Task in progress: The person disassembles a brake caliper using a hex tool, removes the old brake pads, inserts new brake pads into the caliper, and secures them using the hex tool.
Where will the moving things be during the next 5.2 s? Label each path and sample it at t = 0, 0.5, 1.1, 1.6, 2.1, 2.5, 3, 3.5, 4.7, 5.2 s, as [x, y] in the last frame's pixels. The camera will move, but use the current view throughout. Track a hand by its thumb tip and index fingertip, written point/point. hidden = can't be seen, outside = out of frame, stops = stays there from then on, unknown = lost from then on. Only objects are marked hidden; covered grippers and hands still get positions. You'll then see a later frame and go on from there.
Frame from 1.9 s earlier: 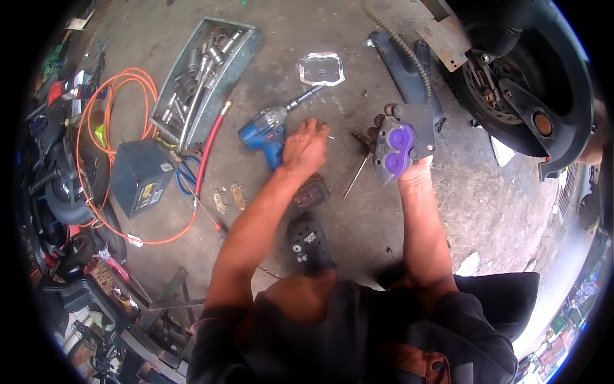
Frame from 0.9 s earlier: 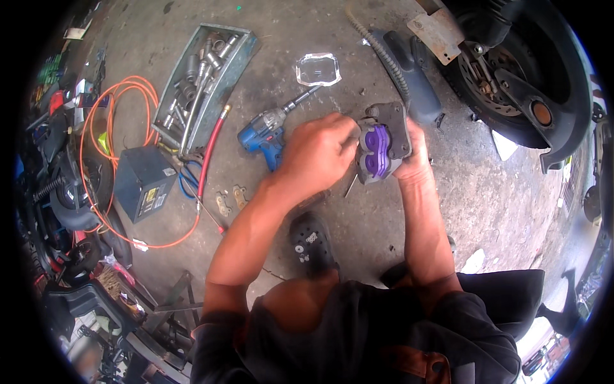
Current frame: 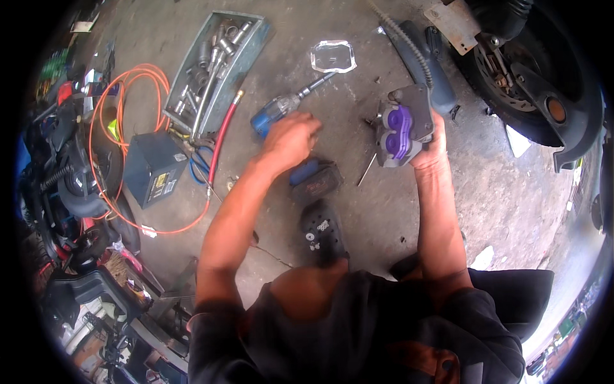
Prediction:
grey brake caliper with purple pads: [403, 128] [419, 126] [425, 117] [408, 119] [390, 124] [388, 125] [390, 126] [420, 127] stops
silver pad retaining pin: hidden hidden hidden hidden [365, 111] [361, 113] [364, 114] [397, 114] [398, 118] [398, 119]
silver pad retaining pin: hidden hidden [359, 122] [374, 133] [365, 140] [358, 142] [363, 142] [393, 139] [395, 143] [395, 144]
T-handle hex tool: [371, 161] [371, 161] [371, 161] [371, 161] [371, 161] [371, 161] [371, 161] [366, 170] [330, 146] [339, 145]
left hand: [318, 138]/[320, 126] [308, 151]/[310, 149] [349, 123]/[348, 116] [370, 138]/[371, 131] [362, 141]/[362, 136] [350, 138]/[352, 135] [361, 142]/[358, 140] [385, 146]/[377, 125] [302, 143]/[299, 141] [314, 143]/[309, 142]
right hand: [422, 99]/[399, 93] [432, 98]/[408, 91] [439, 92]/[416, 82] [425, 97]/[404, 85] [413, 97]/[389, 91] [409, 96]/[385, 92] [410, 100]/[386, 94] [440, 102]/[422, 94] stops

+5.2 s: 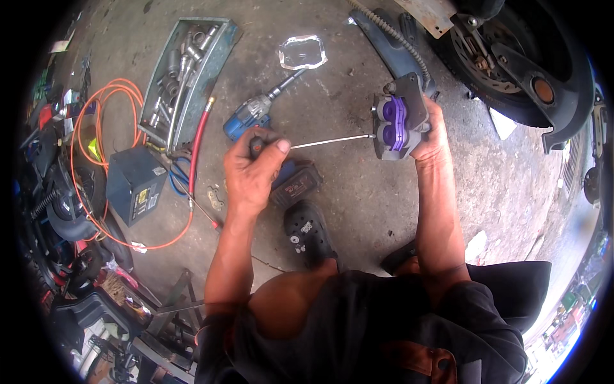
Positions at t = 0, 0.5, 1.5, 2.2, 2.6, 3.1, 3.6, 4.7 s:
grey brake caliper with purple pads: [399, 119] [393, 125] [384, 132] [383, 134] [378, 127] [374, 127] [373, 128] [378, 129]
silver pad retaining pin: [373, 109] [367, 121] [357, 129] [355, 138] [352, 123] stops
silver pad retaining pin: [372, 136] [369, 148] [362, 155] [366, 162] [357, 149] stops
T-handle hex tool: [311, 144] [316, 161] [306, 165] [311, 180] [296, 155] stops
left hand: [283, 145]/[279, 144] [298, 168]/[290, 164] [289, 170]/[288, 166] [291, 183]/[289, 173] [265, 157]/[255, 145] [257, 174]/[246, 150] [253, 176]/[245, 151] [245, 179]/[246, 168]
right hand: [417, 87]/[395, 84] [408, 91]/[386, 88] [393, 98]/[370, 101] [391, 100]/[364, 104] [391, 97]/[368, 96] [387, 98]/[364, 99] [388, 97]/[362, 98] [392, 94]/[368, 96]

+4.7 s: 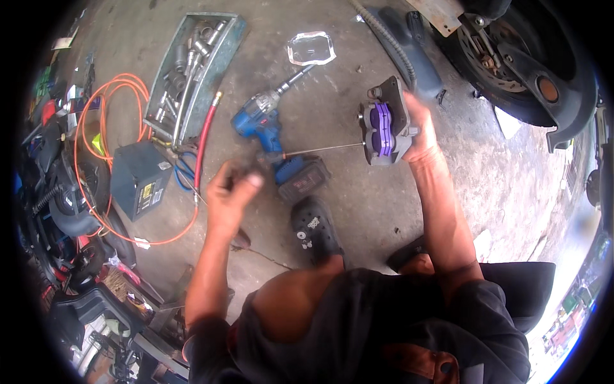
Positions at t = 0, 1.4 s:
left hand: [253, 172]/[254, 161] [265, 180]/[269, 163]

